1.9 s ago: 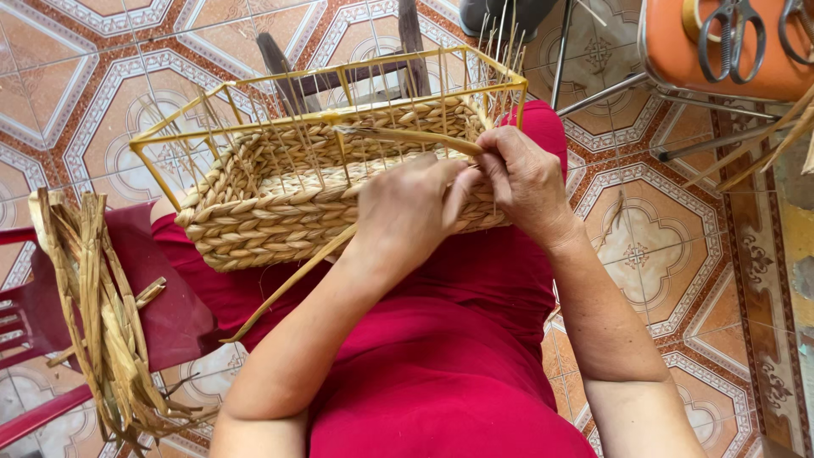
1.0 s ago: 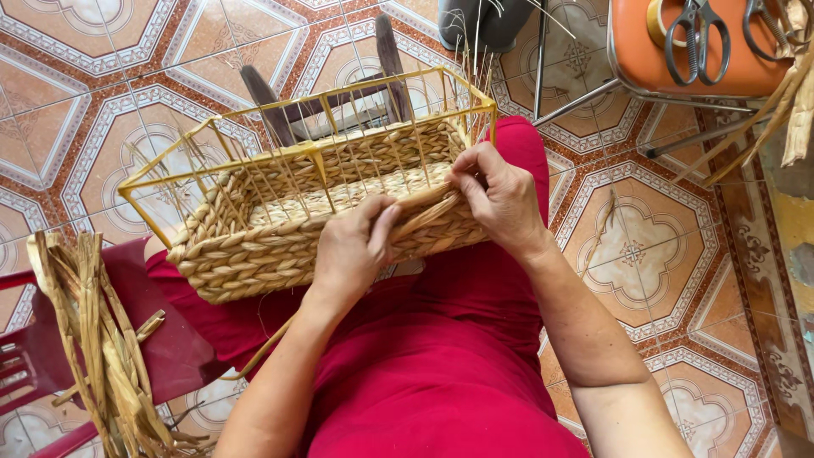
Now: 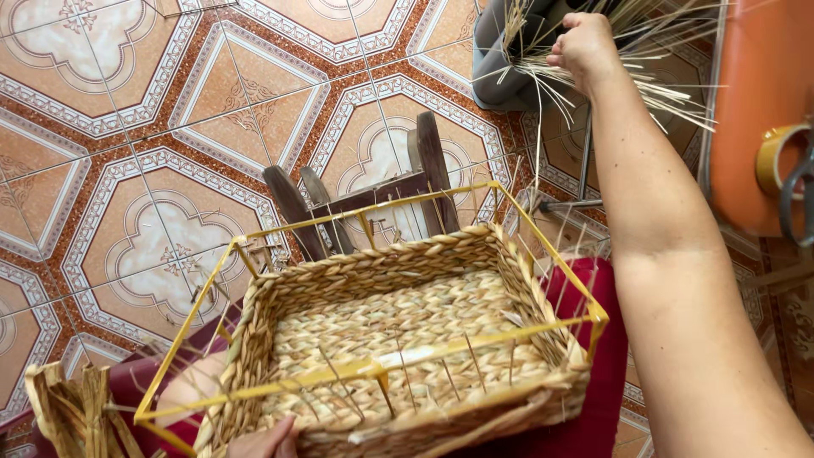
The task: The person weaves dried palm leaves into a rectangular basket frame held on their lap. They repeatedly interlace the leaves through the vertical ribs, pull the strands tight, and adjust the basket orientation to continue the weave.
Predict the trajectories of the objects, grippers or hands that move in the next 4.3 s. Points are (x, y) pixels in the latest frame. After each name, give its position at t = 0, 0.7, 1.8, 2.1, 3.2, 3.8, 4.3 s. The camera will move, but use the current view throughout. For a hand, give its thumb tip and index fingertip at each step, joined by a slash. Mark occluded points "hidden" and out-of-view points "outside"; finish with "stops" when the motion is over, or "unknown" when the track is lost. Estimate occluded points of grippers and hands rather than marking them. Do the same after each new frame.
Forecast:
woven basket with yellow wire frame: (388, 337) (385, 328) (409, 433) (410, 438) (395, 391) (394, 397) (398, 402)
long dried leaf strand: (490, 430) (490, 430) (490, 430) outside outside outside outside
short dried leaf strand: (478, 407) (478, 407) (478, 407) (478, 407) (460, 396) (451, 388) (508, 384)
thin pale reed strip: hidden hidden (637, 439) (719, 406) (568, 281) (584, 324) (566, 310)
left hand: (288, 414)/(285, 404) (279, 405)/(276, 395) outside outside (561, 409)/(554, 418) (523, 393)/(536, 380) outside/(494, 457)
right hand: (560, 38)/(562, 12) (569, 21)/outside outside outside/(630, 443) (573, 299)/(565, 291) (597, 370)/(595, 357) (533, 378)/(535, 375)

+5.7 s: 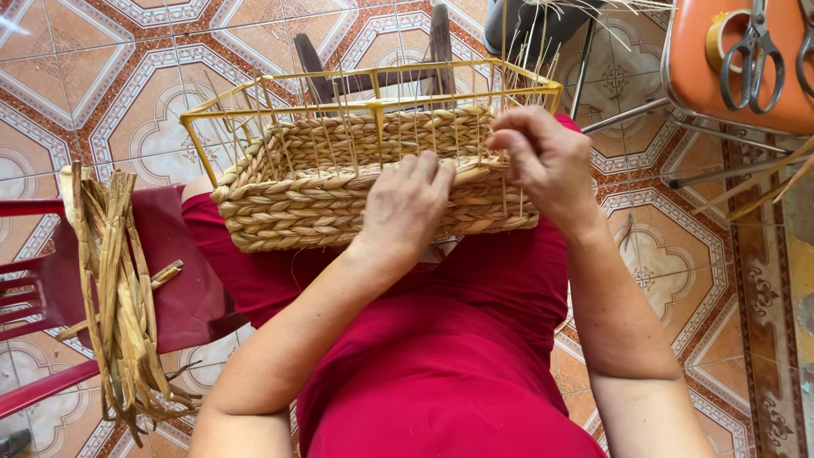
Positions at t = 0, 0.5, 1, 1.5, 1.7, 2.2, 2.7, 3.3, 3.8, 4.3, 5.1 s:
woven basket with yellow wire frame: (375, 159) (372, 160) (378, 157) (379, 157) (381, 158) (379, 158) (382, 158) (378, 159) (381, 159) (385, 157) (405, 162)
long dried leaf strand: (468, 176) (291, 293) (434, 198) (244, 293) (220, 203) (395, 45) (411, 182) (251, 272) (277, 287) (414, 201) (396, 255)
short dried leaf strand: (464, 163) (443, 127) (433, 171) (443, 172) (438, 176) (427, 184) (415, 193) (409, 170) (450, 142) (406, 177) (404, 183)
left hand: (432, 190)/(444, 168) (462, 157)/(452, 140) (411, 174)/(406, 166) (406, 204)/(420, 173) (405, 171)/(394, 151) (440, 139)/(443, 142) (384, 189)/(376, 173) (394, 166)/(388, 157) (440, 159)/(433, 159) (397, 182)/(383, 181) (122, 257)/(114, 253)
right hand: (502, 131)/(497, 127) (473, 155)/(472, 148) (463, 171)/(456, 159) (475, 162)/(469, 152) (448, 172)/(446, 159) (462, 152)/(456, 143) (449, 156)/(451, 150) (431, 176)/(429, 162) (452, 158)/(450, 152) (438, 159)/(437, 153) (560, 175)/(568, 161)

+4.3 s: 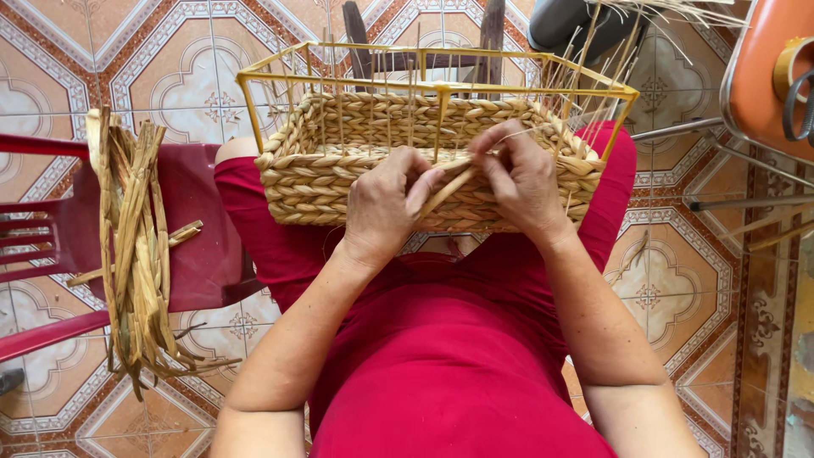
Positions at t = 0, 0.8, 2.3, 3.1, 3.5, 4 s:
long dried leaf strand: (445, 191) (416, 243) (416, 243) (465, 189) hidden hidden
long dried leaf strand with bent tip: hidden hidden (300, 211) (285, 205) (286, 209) (277, 222)
left hand: (438, 170)/(423, 167) (136, 214)/(129, 209) (424, 254)/(427, 220) (468, 175)/(460, 168) (470, 170)/(461, 164) (425, 191)/(445, 159)
right hand: (481, 151)/(482, 144) (601, 181)/(610, 168) (488, 230)/(492, 221) (487, 182)/(498, 177) (477, 184)/(484, 180) (504, 132)/(502, 135)

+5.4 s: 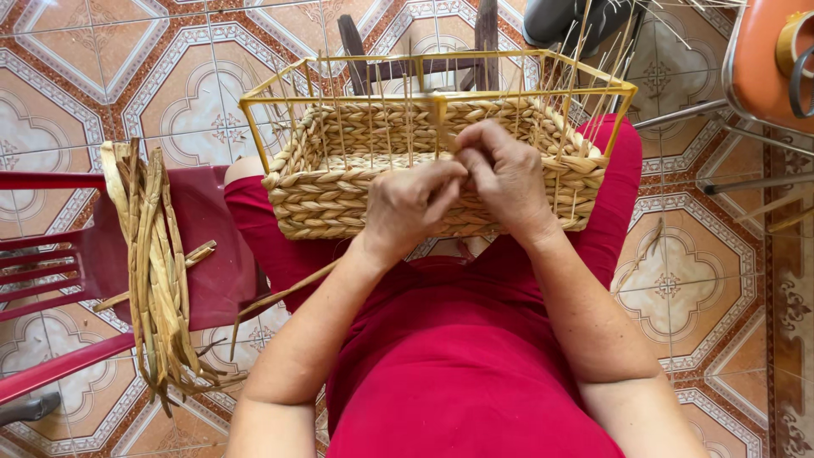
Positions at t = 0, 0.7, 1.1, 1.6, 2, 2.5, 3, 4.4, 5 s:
woven basket with yellow wire frame: (435, 150) (432, 150) (425, 149) (433, 152) (431, 152) (432, 152) (435, 156) (434, 153) (452, 164)
long dried leaf strand: (435, 112) (286, 189) (304, 214) (325, 243) (413, 225) (436, 268) stops
long dried leaf strand with bent tip: (295, 288) (291, 288) (245, 171) (383, 127) (321, 151) (544, 94) (546, 111) (285, 209) (302, 251)
left hand: (459, 170)/(461, 157) (429, 202)/(432, 163) (406, 158)/(402, 153) (448, 214)/(437, 201) (427, 144)/(434, 127) (397, 138)/(409, 131) (383, 150)/(390, 147) (168, 204)/(204, 184) (340, 260)/(286, 212)
right hand: (466, 148)/(462, 141) (472, 142)/(478, 125) (432, 166)/(432, 151) (457, 150)/(471, 134) (442, 147)/(440, 142) (445, 156)/(455, 134) (455, 158)/(452, 137) (595, 167)/(606, 140) (619, 151)/(614, 131)

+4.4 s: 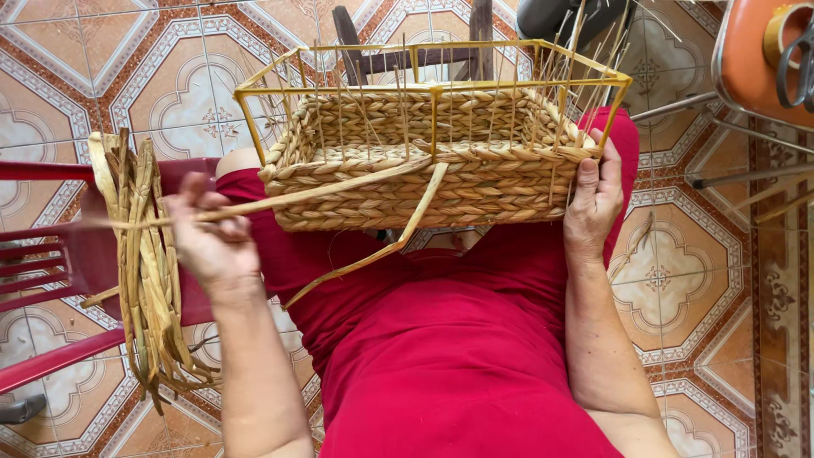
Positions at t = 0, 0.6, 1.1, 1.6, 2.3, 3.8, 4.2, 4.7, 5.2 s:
woven basket with yellow wire frame: (430, 142) (451, 150) (445, 157) (446, 168) (449, 160) (442, 155) stops
long dried leaf strand: (401, 243) (401, 243) (401, 243) (401, 243) (401, 243) (442, 105) (253, 187) (236, 190) (241, 239)
long dried leaf strand with bent tip: (280, 201) (298, 243) (298, 243) (298, 243) (298, 243) (281, 259) (271, 278) (247, 262) (304, 77)
left hand: (162, 193)/(199, 174) (336, 249)/(281, 202) (343, 246)/(274, 208) (343, 250)/(275, 209) (345, 256)/(280, 213) (424, 143)/(425, 138) (368, 179)/(368, 167) (370, 186)/(369, 179) (404, 155)/(406, 136)
right hand: (587, 157)/(598, 132) (611, 142)/(606, 123) (606, 141)/(604, 123) (604, 151)/(601, 130) (612, 160)/(610, 142) (446, 154)/(441, 142) (429, 162)/(419, 151) (423, 162)/(415, 142) (418, 156)/(414, 142)

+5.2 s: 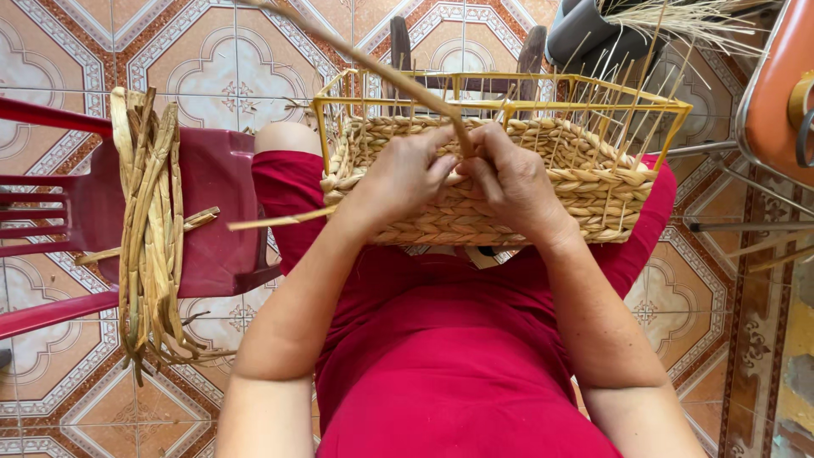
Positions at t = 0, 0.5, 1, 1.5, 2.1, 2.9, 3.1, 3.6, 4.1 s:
long dried leaf strand: (286, 220) (288, 255) (272, 236) (388, 88) (305, 168) (316, 179) stops
long dried leaf strand with bent tip: (369, 64) (306, 154) (316, 186) (292, 196) (408, 199) (349, 239) stops
thick dried leaf strand: hidden hidden hidden hidden hidden hidden hidden outside (225, 245)
left hand: (457, 158)/(460, 139) (409, 185)/(405, 152) (407, 202)/(426, 165) (430, 160)/(429, 156) (393, 182)/(375, 153) (154, 194)/(150, 187) (155, 195)/(140, 188) (15, 149)/(10, 137) (357, 254)/(365, 205)
right hand: (470, 161)/(470, 147) (461, 167)/(451, 158) (480, 141)/(478, 133) (446, 163)/(445, 154) (444, 169)/(435, 157) (519, 171)/(513, 168) (515, 178)/(509, 174) (522, 180)/(515, 176) (447, 241)/(450, 230)

